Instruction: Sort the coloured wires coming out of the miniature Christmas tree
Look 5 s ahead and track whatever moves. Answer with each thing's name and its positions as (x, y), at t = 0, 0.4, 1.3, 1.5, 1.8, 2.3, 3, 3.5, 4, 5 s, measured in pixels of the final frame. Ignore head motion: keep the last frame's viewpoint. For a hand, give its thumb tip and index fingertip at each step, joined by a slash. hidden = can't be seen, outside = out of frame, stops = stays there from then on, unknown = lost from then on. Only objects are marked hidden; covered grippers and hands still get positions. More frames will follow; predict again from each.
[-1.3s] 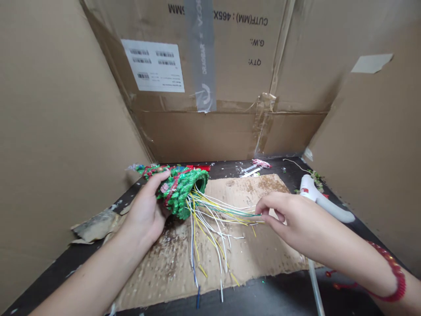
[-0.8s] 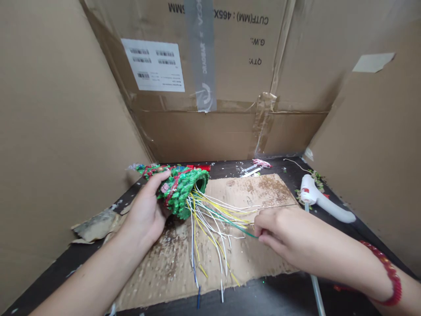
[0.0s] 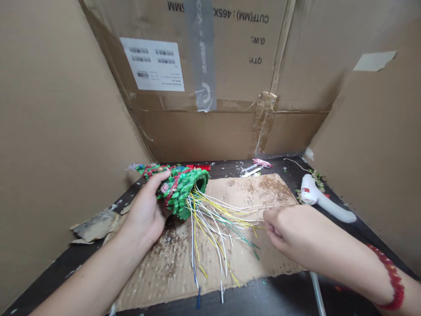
right hand: (274, 225)/(280, 236) (243, 247)/(229, 242) (244, 223)/(246, 227) (248, 220)/(246, 223) (256, 218)/(253, 222) (258, 221)/(258, 229) (243, 231)/(242, 235) (248, 231)/(248, 236) (254, 241)/(253, 245) (254, 240)/(255, 247)

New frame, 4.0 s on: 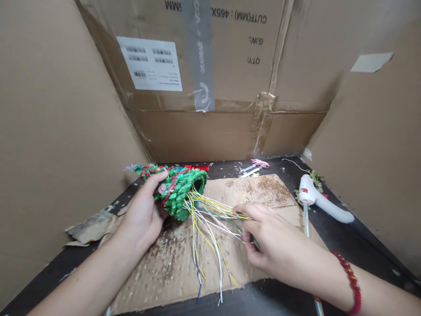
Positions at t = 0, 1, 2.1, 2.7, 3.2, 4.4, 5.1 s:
right hand: (253, 242)/(251, 247) (252, 241)/(253, 249) (248, 254)/(253, 263) (252, 245)/(258, 253) (253, 272)/(256, 274) (233, 270)/(235, 272) (247, 263)/(236, 249)

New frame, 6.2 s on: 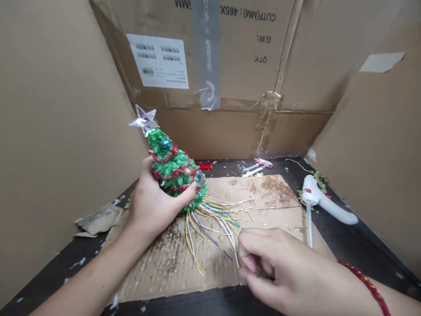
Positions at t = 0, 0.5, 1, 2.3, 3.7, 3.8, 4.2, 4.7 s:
miniature green Christmas tree: (174, 170) (195, 188) (188, 184) (194, 181) stops
bunch of coloured wires: (214, 222) (244, 277) (261, 276) (227, 234) (230, 244) (230, 245) (231, 251) (233, 249)
left hand: (194, 182)/(165, 160) (197, 191)/(191, 175) (203, 195)/(192, 179) (208, 196)/(187, 165) stops
right hand: (257, 276)/(254, 276) (223, 272)/(212, 207) (227, 252)/(227, 279) (247, 254)/(247, 263) (254, 277)/(260, 294) (253, 279)/(259, 293) (250, 282)/(261, 301) unknown

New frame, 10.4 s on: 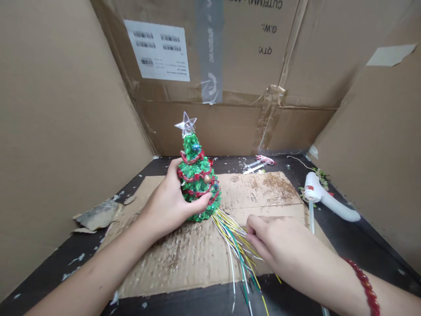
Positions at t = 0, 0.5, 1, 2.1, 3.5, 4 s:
right hand: (253, 234)/(260, 244) (242, 244)/(241, 241) (245, 255)/(249, 262) (244, 287)/(260, 299) (253, 237)/(255, 249) (263, 247)/(267, 264)

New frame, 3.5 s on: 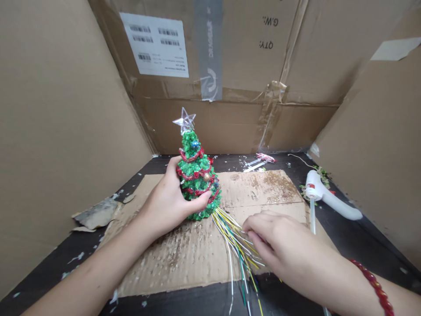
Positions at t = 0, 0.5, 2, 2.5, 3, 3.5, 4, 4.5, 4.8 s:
right hand: (254, 235)/(256, 247) (264, 246)/(268, 263) (274, 266)/(270, 279) (254, 306)/(277, 315) (266, 306)/outside unknown

